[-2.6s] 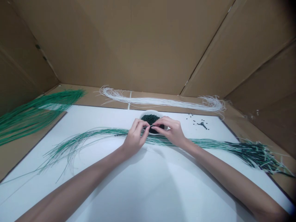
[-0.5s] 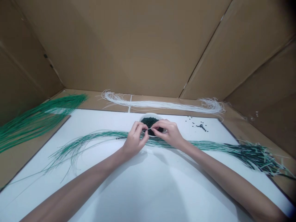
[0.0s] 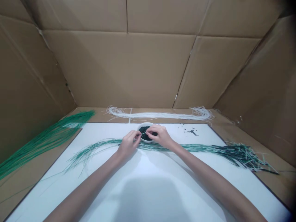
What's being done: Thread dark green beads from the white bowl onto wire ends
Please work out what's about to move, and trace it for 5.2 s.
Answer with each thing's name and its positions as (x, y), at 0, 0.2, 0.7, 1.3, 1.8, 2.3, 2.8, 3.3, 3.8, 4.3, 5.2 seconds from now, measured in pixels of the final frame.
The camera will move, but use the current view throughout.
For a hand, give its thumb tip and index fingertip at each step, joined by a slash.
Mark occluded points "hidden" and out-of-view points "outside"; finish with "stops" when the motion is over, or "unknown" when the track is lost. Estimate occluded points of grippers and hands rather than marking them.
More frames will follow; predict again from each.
thin wire strung with green beads: (139, 135) (136, 136) (131, 137) (136, 123) (135, 122) (135, 123) (135, 123) (136, 127) (139, 135) stops
left hand: (140, 137)/(142, 136) (136, 139)/(138, 138) (128, 143)/(128, 135) (126, 125)/(128, 124) (127, 125)/(127, 124) (127, 126)/(126, 126) (127, 126)/(132, 124) (128, 130)/(133, 129) (129, 139)/(136, 138) (129, 138)/(135, 136) (129, 137)/(136, 134)
right hand: (147, 133)/(146, 135) (149, 132)/(148, 133) (157, 124)/(155, 126) (162, 120)/(160, 121) stops

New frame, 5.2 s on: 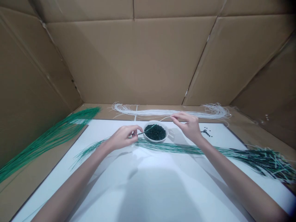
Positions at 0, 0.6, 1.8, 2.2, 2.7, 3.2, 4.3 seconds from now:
thin wire strung with green beads: (145, 132) (141, 121) (142, 135) (141, 136) (140, 135) (144, 130) (144, 129)
left hand: (134, 137)/(143, 133) (131, 125)/(134, 124) (155, 126)/(153, 127) (153, 125)/(154, 128) (149, 123)/(151, 128) (151, 122)/(153, 126) (135, 139)/(134, 138)
right hand: (173, 118)/(170, 119) (171, 120)/(168, 122) (154, 120)/(152, 122) (154, 119)/(153, 122) (152, 123)/(150, 123) (155, 128)/(147, 121) (163, 118)/(160, 118)

